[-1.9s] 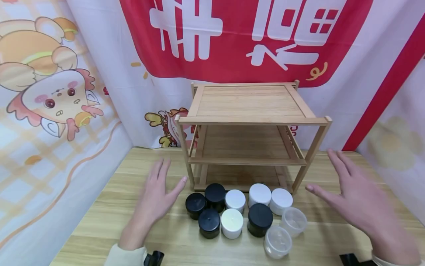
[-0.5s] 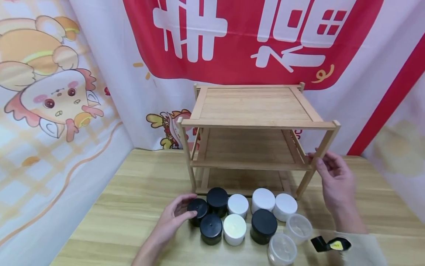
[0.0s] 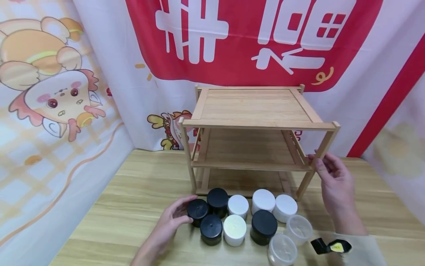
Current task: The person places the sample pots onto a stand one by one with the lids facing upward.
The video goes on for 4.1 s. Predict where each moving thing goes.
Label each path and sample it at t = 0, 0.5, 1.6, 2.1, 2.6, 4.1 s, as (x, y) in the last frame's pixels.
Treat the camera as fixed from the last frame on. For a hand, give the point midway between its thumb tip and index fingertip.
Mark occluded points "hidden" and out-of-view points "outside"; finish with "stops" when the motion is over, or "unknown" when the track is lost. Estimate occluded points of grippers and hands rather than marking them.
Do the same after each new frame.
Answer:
small black plastic pot: (198, 212) (198, 212) (195, 209) (199, 186) (201, 163) (217, 135)
left hand: (193, 207) (195, 209) (192, 205) (196, 184) (197, 158) (213, 128)

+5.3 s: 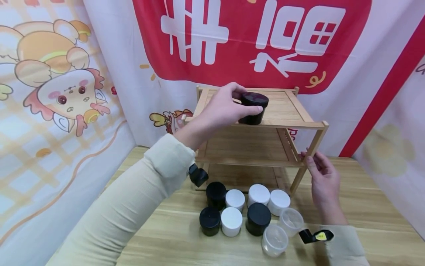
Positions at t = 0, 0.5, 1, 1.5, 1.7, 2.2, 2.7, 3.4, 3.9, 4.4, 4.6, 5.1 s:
small black plastic pot: (253, 108) (260, 106) (264, 102) (265, 102) (267, 100) (273, 97) (275, 94) (279, 90) stops
left hand: (250, 101) (256, 98) (259, 94) (260, 94) (262, 93) (270, 90) (271, 90) (274, 86) (277, 85) (277, 83) (274, 84) (263, 90)

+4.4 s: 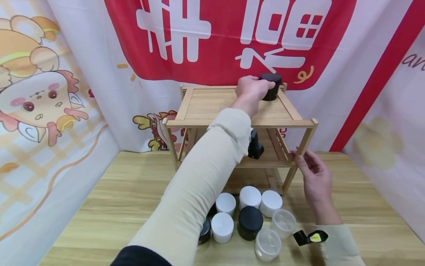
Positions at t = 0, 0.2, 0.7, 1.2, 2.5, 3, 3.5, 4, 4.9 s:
large black plastic pot: (213, 208) (213, 208) (213, 208) (213, 208) (213, 208) (213, 208) (213, 208) (197, 200) (198, 200)
left hand: (263, 80) (261, 81) (248, 88) (247, 94) (204, 174) (204, 185) (206, 193) (202, 195) (201, 196)

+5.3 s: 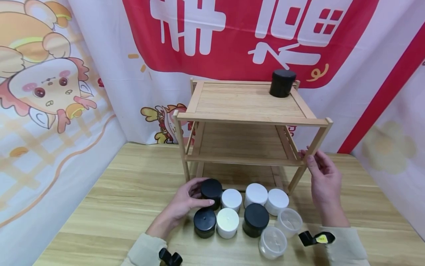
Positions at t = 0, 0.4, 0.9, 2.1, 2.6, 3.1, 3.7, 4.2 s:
large black plastic pot: (211, 193) (212, 190) (211, 184) (222, 164) (228, 154) (231, 145) (244, 130) (252, 117)
left hand: (208, 189) (209, 185) (208, 179) (219, 156) (225, 145) (229, 135) (241, 119) (250, 107)

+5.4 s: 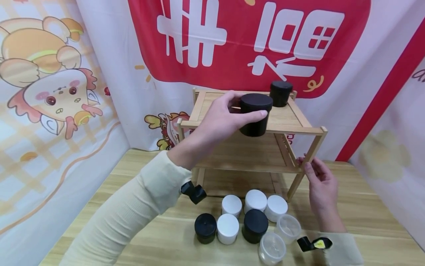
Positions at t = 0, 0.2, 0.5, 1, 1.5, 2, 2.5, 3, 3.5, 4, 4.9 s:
large black plastic pot: (255, 115) (257, 114) (264, 112) (273, 109) (276, 107) (279, 106) (281, 101) (283, 100) (285, 100) (287, 99) (289, 99)
left hand: (253, 106) (255, 105) (263, 104) (271, 100) (274, 98) (278, 97) (278, 95) (277, 98) (277, 99) (280, 98) (281, 98)

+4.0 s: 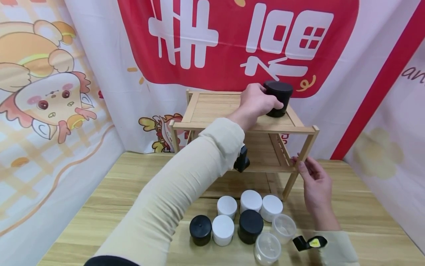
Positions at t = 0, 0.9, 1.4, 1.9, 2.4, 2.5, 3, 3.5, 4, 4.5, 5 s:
left hand: (271, 98) (272, 98) (269, 102) (257, 98) (259, 107) (261, 111) (258, 128) (254, 147) (247, 158) (236, 173) (227, 183)

